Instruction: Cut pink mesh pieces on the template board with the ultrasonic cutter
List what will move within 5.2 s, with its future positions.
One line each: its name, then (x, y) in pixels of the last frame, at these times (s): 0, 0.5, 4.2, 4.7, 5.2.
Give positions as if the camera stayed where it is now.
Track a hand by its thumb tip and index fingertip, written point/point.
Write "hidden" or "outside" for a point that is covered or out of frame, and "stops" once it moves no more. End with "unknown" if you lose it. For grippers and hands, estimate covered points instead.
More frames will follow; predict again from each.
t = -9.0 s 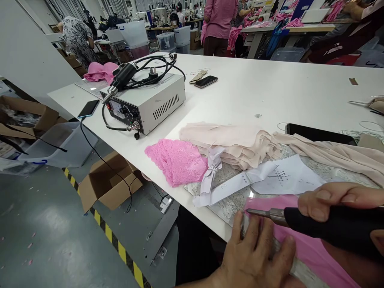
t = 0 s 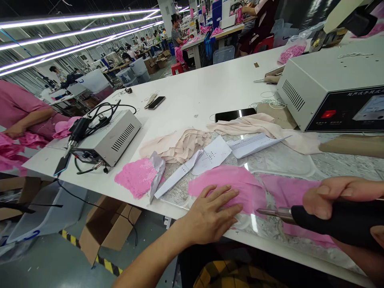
black handheld ultrasonic cutter: (330, 219) (324, 217) (355, 146) (347, 148) (340, 151)
left hand: (234, 221)/(241, 208) (239, 226)/(246, 213) (243, 218)/(252, 203) (244, 223)/(252, 206) (244, 225)/(251, 207)
right hand: (356, 213)/(344, 197) (341, 209)/(328, 194) (306, 143)/(308, 136) unknown

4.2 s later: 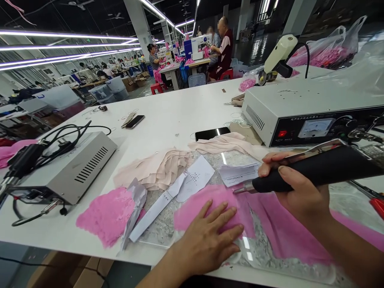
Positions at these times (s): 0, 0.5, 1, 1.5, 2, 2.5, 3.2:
black handheld ultrasonic cutter: (312, 170) (307, 172) (303, 174) (300, 175) (300, 174) (308, 170) (310, 177)
left hand: (237, 249)/(242, 229) (239, 256)/(242, 233) stops

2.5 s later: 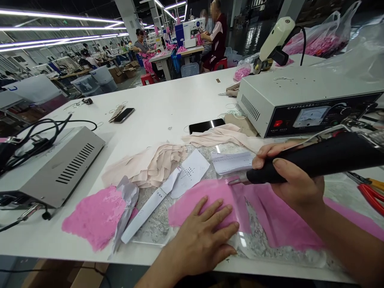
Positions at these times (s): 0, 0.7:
right hand: (270, 160)/(273, 156) (280, 164)/(279, 159)

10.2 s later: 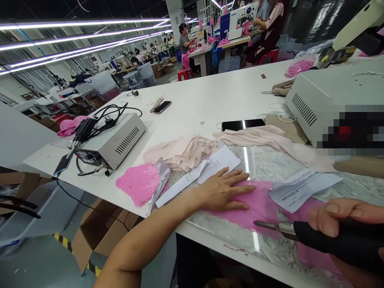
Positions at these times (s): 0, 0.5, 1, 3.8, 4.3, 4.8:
left hand: (249, 210)/(255, 188) (247, 207)/(253, 188) (246, 205)/(251, 185) (232, 180)/(233, 182) (226, 177)/(233, 181) (229, 187)/(234, 189)

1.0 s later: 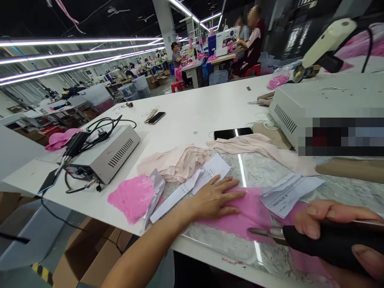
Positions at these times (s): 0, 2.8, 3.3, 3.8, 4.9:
pink mesh fabric strip: (255, 213) (257, 215) (253, 215) (253, 216) (248, 221)
left hand: (241, 214)/(244, 193) (226, 189)/(227, 191) (220, 186)/(227, 190) (224, 196)/(228, 198) (232, 200)/(239, 199)
right hand: (342, 230)/(330, 213) (250, 190)/(244, 178) (227, 188)/(231, 188) (227, 189)/(232, 192) (239, 199)/(237, 203)

